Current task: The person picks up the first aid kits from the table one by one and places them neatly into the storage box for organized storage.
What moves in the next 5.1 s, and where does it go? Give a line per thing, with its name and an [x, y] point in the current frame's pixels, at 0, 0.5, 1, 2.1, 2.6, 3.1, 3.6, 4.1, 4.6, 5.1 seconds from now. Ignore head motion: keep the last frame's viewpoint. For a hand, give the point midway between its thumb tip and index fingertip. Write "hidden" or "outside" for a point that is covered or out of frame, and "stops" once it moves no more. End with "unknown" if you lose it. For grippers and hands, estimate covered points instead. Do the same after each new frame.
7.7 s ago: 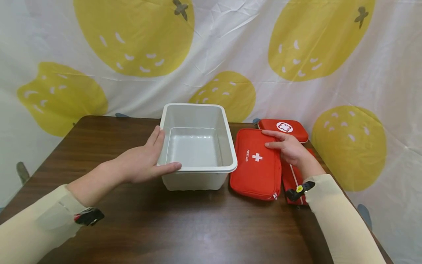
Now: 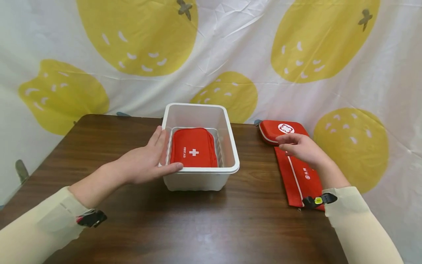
flat red pouch with white stripe: [303, 176] [303, 176] [303, 176] [270, 176] [259, 176] [257, 177] [257, 177] [257, 176] [259, 175] [259, 168]
right hand: [276, 142] [308, 160] [307, 163] [277, 162] [267, 162] [267, 155] [263, 152] [261, 153] [261, 152] [264, 145]

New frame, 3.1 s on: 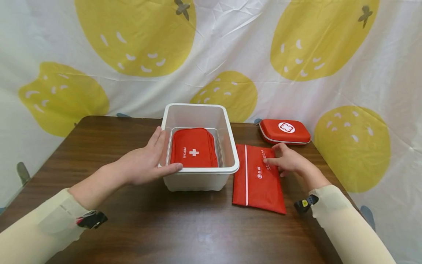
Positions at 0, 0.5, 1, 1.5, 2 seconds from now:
flat red pouch with white stripe: [258, 177] [257, 176] [258, 175] [259, 175] [259, 168]
right hand: [268, 154] [263, 151] [261, 153] [261, 151] [265, 144]

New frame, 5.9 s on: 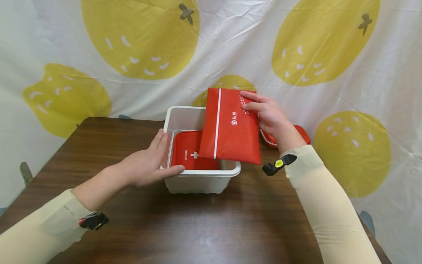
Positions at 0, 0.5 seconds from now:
flat red pouch with white stripe: [231, 124] [214, 119]
right hand: [241, 101] [226, 95]

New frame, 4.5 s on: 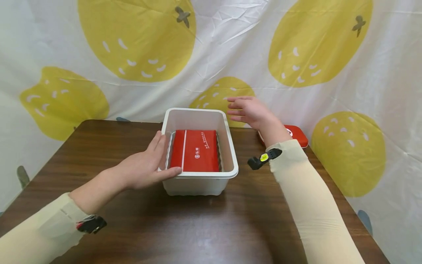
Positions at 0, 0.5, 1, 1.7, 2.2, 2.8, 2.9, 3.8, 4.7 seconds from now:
red hard case with round white logo: [287, 135] [287, 135] [282, 135] [280, 136] [276, 138] [267, 142] [265, 143] [259, 153] [261, 164]
right hand: [231, 104] [269, 115] [280, 132] [274, 138] [273, 142] [270, 148] [269, 149] [264, 161] [266, 173]

